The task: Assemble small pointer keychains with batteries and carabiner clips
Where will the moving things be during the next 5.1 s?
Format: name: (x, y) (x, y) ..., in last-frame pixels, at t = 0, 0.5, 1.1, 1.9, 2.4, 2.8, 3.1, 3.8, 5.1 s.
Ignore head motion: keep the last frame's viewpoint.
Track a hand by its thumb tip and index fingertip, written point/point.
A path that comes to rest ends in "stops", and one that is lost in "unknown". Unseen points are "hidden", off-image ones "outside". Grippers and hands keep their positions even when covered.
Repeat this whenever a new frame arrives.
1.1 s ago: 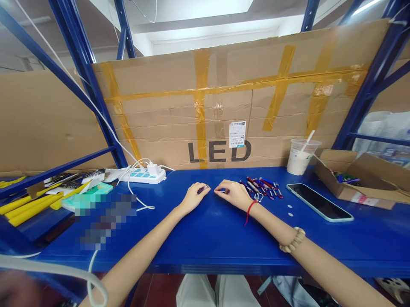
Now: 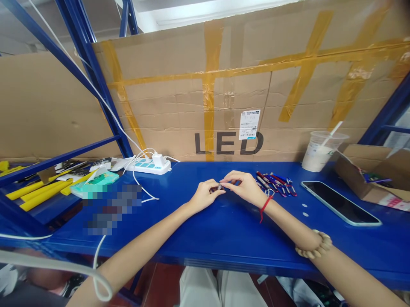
small silver pointer keychain: (215, 188) (215, 189) (215, 185) (216, 187) (213, 181) (216, 188) (215, 188) (215, 186) (203, 176)
left hand: (226, 189)/(221, 194) (227, 189)/(221, 196) (223, 184)/(226, 189) (223, 186)/(227, 186) (221, 179)/(223, 180) (222, 187)/(226, 191) (220, 188)/(222, 188) (220, 187)/(223, 182) (219, 180)/(208, 179)

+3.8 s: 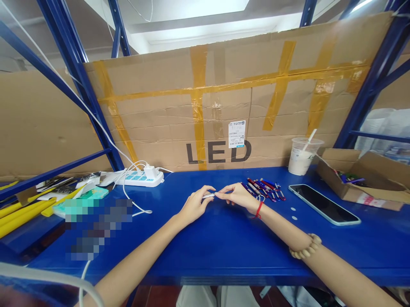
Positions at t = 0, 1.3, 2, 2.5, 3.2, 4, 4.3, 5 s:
small silver pointer keychain: (208, 196) (196, 186) (199, 187) (201, 187) (201, 185) (199, 186) (201, 188) (208, 196)
red and silver carabiner clip: (222, 195) (223, 194) (213, 191) (214, 192) (215, 187) (213, 194) (216, 198) (216, 188)
left hand: (213, 196)/(216, 191) (212, 189)/(201, 189) (210, 185)/(205, 191) (212, 188)/(203, 191) (215, 189)/(205, 190) (211, 188)/(201, 192) (211, 189)/(202, 194) (215, 200)/(211, 200)
right hand: (214, 195)/(216, 197) (221, 196)/(218, 194) (216, 193)/(212, 186) (215, 191)/(212, 185) (214, 186)/(211, 186) (211, 199)/(209, 197) (211, 199)/(214, 205) (216, 187)/(208, 183)

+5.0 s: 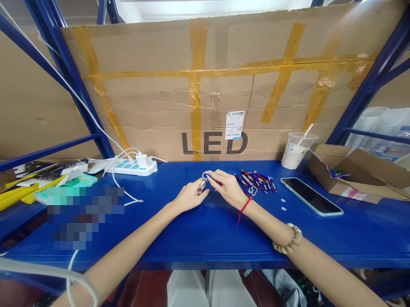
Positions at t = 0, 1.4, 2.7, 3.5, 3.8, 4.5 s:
small silver pointer keychain: (202, 186) (195, 180) (195, 179) (195, 179) (196, 180) (205, 185)
red and silver carabiner clip: (210, 178) (210, 182) (209, 181) (215, 187) stops
left hand: (208, 190)/(205, 190) (208, 180)/(199, 182) (208, 182)/(199, 181) (213, 187)/(199, 180) (213, 186)/(200, 183) (208, 183)/(207, 193)
right hand: (210, 178)/(203, 173) (208, 184)/(201, 181) (208, 181)/(203, 185) (211, 181)/(208, 181) (208, 184)/(210, 188) (209, 178)/(209, 181)

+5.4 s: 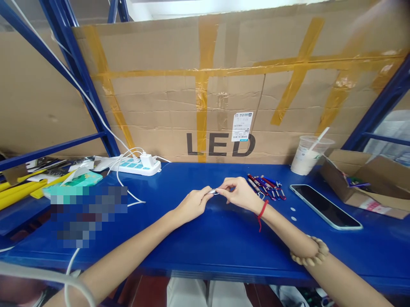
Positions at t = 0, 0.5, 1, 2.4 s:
small silver pointer keychain: (211, 193) (212, 186) (201, 180) (204, 177)
red and silver carabiner clip: (221, 192) (220, 190) (217, 188) (220, 180)
left hand: (212, 193)/(211, 199) (214, 187)/(212, 196) (209, 180)/(205, 188) (206, 178)/(204, 187)
right hand: (215, 190)/(219, 195) (219, 185)/(219, 185) (215, 189)/(216, 191) (218, 181)/(213, 181)

